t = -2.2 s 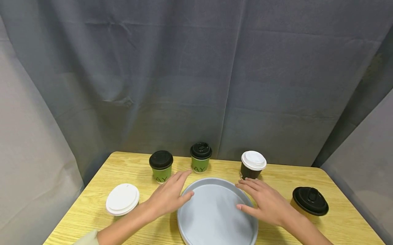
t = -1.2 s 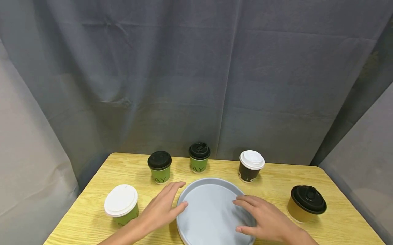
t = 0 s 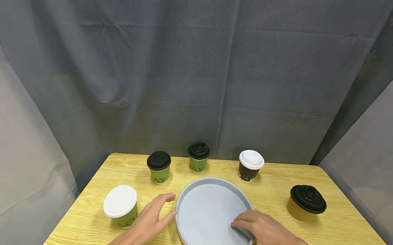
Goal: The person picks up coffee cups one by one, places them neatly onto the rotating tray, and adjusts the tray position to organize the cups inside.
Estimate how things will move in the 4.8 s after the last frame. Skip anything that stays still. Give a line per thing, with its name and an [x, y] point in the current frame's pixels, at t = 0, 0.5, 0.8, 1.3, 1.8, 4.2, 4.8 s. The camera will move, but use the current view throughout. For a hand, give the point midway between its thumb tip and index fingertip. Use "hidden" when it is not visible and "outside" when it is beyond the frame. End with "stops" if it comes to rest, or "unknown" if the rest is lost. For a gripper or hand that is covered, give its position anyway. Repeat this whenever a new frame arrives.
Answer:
left hand: [183, 201] [177, 206] [172, 209] [167, 216] [160, 222] [125, 227] [121, 218]

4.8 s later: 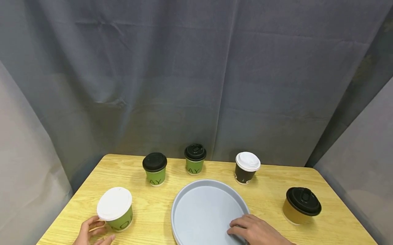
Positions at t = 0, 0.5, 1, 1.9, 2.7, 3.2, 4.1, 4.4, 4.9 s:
green paper cup with white lid: [117, 210] [117, 210] [117, 210] [117, 210] [117, 209] [120, 208] [127, 205] [134, 207] [145, 206]
left hand: [115, 221] [118, 217] [119, 213] [122, 209] [124, 206] [126, 204] [134, 201] [140, 203] [153, 200]

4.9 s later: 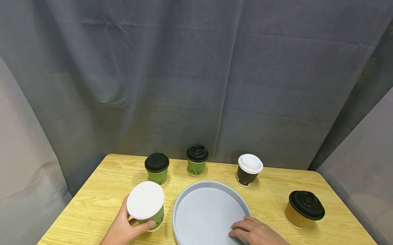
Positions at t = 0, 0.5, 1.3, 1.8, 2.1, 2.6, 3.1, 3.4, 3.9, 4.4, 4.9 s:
green paper cup with white lid: [147, 206] [159, 205] [173, 208] [179, 211] [180, 211] [183, 211] [184, 212] [185, 213] [187, 216] [188, 219] [188, 219]
left hand: [154, 201] [166, 200] [179, 203] [185, 205] [186, 205] [188, 205] [191, 207] [192, 209] [193, 211] [194, 213] [194, 214]

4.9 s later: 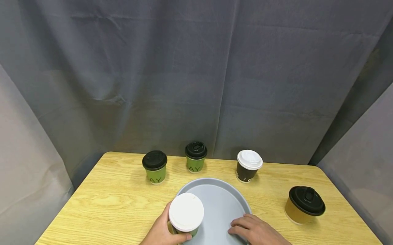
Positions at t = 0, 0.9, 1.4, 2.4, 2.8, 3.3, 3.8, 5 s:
left hand: [193, 212] [193, 213] [186, 211] [175, 211] [178, 208] [187, 213] [193, 218] [201, 224]

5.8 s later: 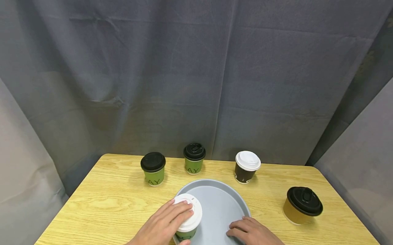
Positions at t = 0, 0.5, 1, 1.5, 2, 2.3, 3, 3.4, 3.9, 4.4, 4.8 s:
green paper cup with white lid: [185, 216] [185, 216] [185, 214] [185, 212] [184, 211] [184, 210] [184, 209] stops
left hand: [199, 221] [198, 221] [196, 220] [197, 217] [196, 215] [195, 214] [195, 211] [195, 211] [195, 211] stops
right hand: [233, 242] [233, 243] [232, 244] outside outside outside outside stops

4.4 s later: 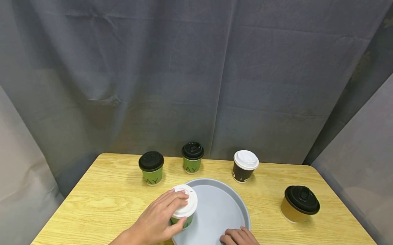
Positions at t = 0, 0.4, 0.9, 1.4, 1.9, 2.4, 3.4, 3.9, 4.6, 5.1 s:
left hand: [193, 209] [192, 207] [192, 207] [192, 207] [192, 207] [184, 195] [155, 171] [151, 172] [151, 175] [152, 178]
right hand: outside outside outside [237, 241] [236, 240] [235, 241] [233, 243] stops

